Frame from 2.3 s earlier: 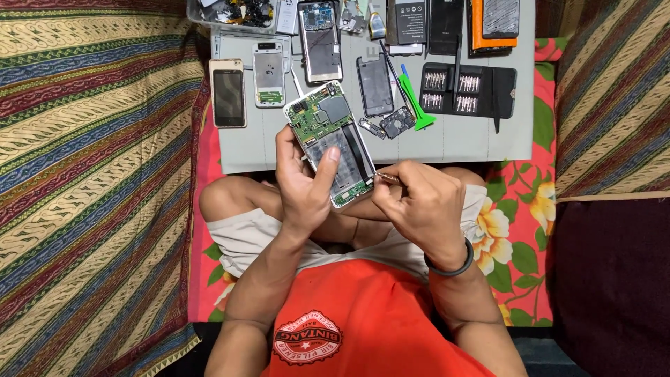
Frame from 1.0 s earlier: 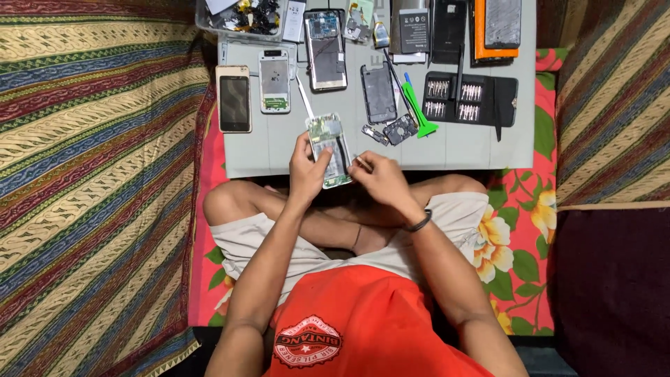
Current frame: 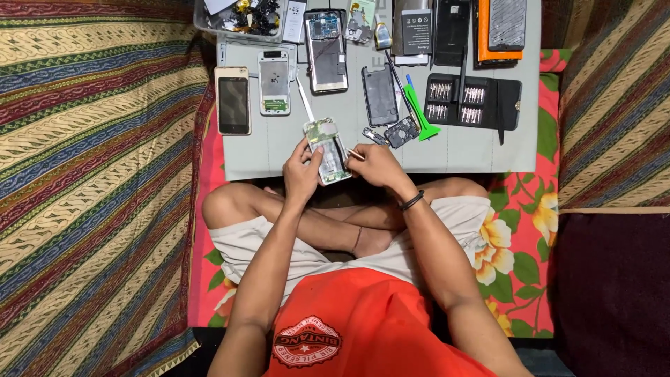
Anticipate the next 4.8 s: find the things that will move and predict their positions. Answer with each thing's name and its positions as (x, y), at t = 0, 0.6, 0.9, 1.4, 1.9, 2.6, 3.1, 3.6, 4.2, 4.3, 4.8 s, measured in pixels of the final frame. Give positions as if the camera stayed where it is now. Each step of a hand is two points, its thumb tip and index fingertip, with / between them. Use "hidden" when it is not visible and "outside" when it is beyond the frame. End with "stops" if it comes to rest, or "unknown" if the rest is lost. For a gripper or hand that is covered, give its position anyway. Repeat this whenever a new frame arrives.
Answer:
opened phone with green circuit board: (328, 151) (336, 135) stops
small white opened phone: (274, 83) (274, 83) (274, 83) (274, 83) (274, 83) (274, 83) (274, 83) (274, 83) (274, 83) (277, 75) (265, 72)
left hand: (319, 150)/(312, 137) (316, 129)/(314, 123) (325, 84)/(317, 63) (315, 51)/(319, 44) (312, 48)/(314, 46) (302, 55)/(301, 39) (321, 64)/(324, 51) (322, 65)/(318, 65) (291, 83)/(275, 64) (294, 92)/(273, 68) (280, 88)/(253, 61)
right hand: (349, 165)/(355, 170) (353, 158)/(358, 164) (355, 155)/(359, 161) stops

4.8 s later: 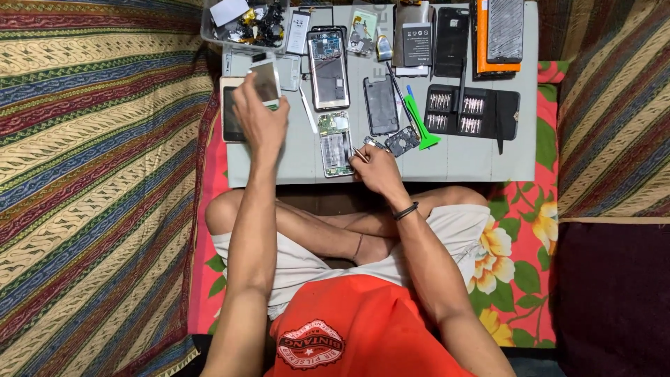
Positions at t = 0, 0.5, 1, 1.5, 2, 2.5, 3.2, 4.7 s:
small white opened phone: (266, 84) (253, 98) (276, 92) stops
left hand: (281, 99)/(255, 74) (270, 118)/(238, 88) (290, 112)/(259, 82) (295, 122)/(272, 102) (328, 156)/(309, 136) (331, 151)/(320, 135) (327, 153)/(321, 140) (331, 160)/(325, 143)

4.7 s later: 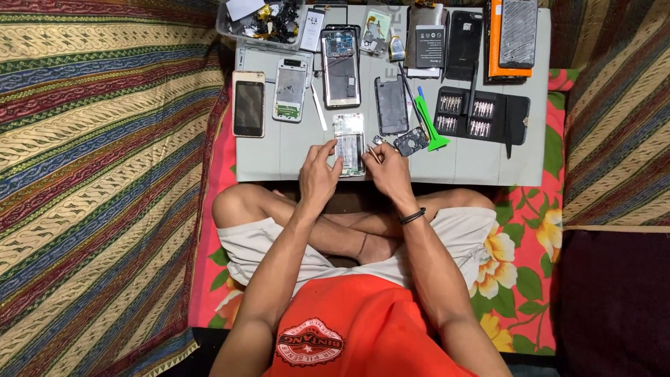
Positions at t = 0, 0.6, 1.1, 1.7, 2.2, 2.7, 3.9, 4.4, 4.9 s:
thin metal screwdriver: (374, 154) (374, 156) (376, 157) (381, 163) (409, 150) (429, 139) (370, 138) stops
black plastic motherboard cover: (410, 141) (410, 141) (410, 141) (410, 141) (408, 140) (397, 126) (346, 134) stops
left hand: (340, 159)/(335, 142) (339, 159)/(334, 141) (340, 159)/(334, 141) (339, 159)/(333, 141) (337, 158)/(333, 140) (337, 156)/(333, 140) (333, 142)/(331, 139) stops
right hand: (364, 158)/(368, 160) (365, 160)/(367, 159) (365, 161)/(366, 157) (375, 164)/(376, 160) (402, 156)/(409, 147) (412, 135)/(412, 140) (363, 141)/(360, 142) stops

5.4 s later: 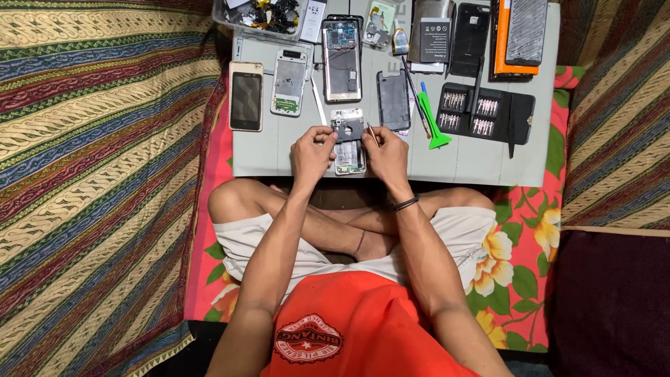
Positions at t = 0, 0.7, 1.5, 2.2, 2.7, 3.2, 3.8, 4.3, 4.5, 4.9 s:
thin metal screwdriver: (373, 134) (370, 137) (373, 135) (373, 135) (399, 128) (391, 130) (380, 130) stops
black plastic motherboard cover: (349, 130) (348, 126) (352, 133) (351, 132) (380, 115) (370, 119) (355, 127) (350, 132) (350, 131) (356, 145)
left hand: (333, 138)/(331, 135) (335, 139)/(330, 130) (338, 141)/(334, 137) (339, 143)/(335, 137) (340, 145)/(335, 137) (339, 148)/(336, 139) (350, 146)/(334, 113) (344, 150)/(335, 121) (344, 150)/(336, 121) (348, 161)/(342, 133)
right hand: (366, 137)/(365, 135) (363, 140)/(365, 129) (366, 138)/(368, 137) (366, 139)/(368, 135) (391, 129)/(393, 126) (384, 130)/(386, 127) (371, 135)/(372, 130) stops

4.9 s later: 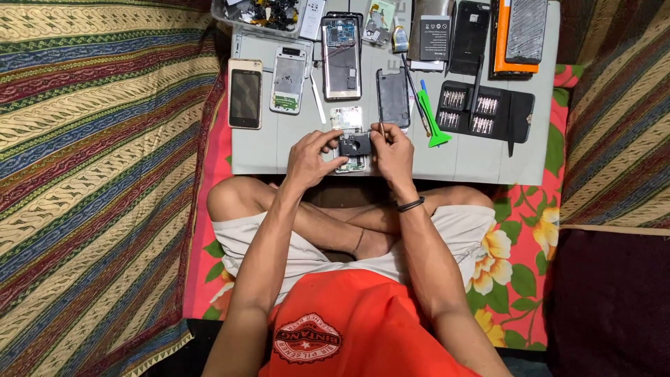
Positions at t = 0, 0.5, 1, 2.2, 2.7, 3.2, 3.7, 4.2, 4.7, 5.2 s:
thin metal screwdriver: (382, 130) (381, 131) (379, 133) (371, 132) stops
black plastic motherboard cover: (355, 145) (352, 141) (349, 135) (347, 121) (347, 121) (346, 119) (346, 119) (341, 129) (343, 123) (345, 120)
left hand: (347, 160)/(341, 133) (344, 158)/(338, 130) (341, 154)/(334, 126) (339, 141)/(332, 116) (339, 141)/(331, 116) (338, 138)/(331, 113) (339, 140)/(329, 114) (336, 147)/(324, 121) (335, 142)/(325, 118) (337, 140)/(328, 116)
right hand: (374, 135)/(372, 129) (373, 136)/(372, 129) (369, 138)/(371, 130) (362, 133)/(365, 124) stops

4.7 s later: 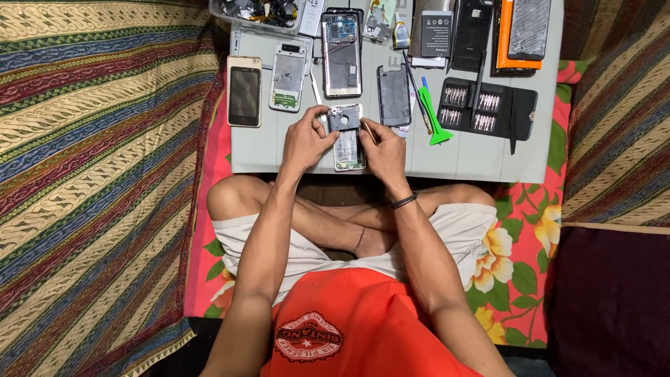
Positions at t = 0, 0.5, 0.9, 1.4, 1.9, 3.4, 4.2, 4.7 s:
black plastic motherboard cover: (343, 118) (346, 116) (345, 117) (322, 103) (329, 109) (344, 113) (347, 110) (348, 108)
left hand: (336, 138)/(326, 113) (337, 136)/(328, 111) (338, 137)/(327, 112) (320, 122)/(302, 105) (327, 127)/(308, 105) (335, 131)/(326, 105) (327, 134)/(332, 103) (329, 129)/(331, 98)

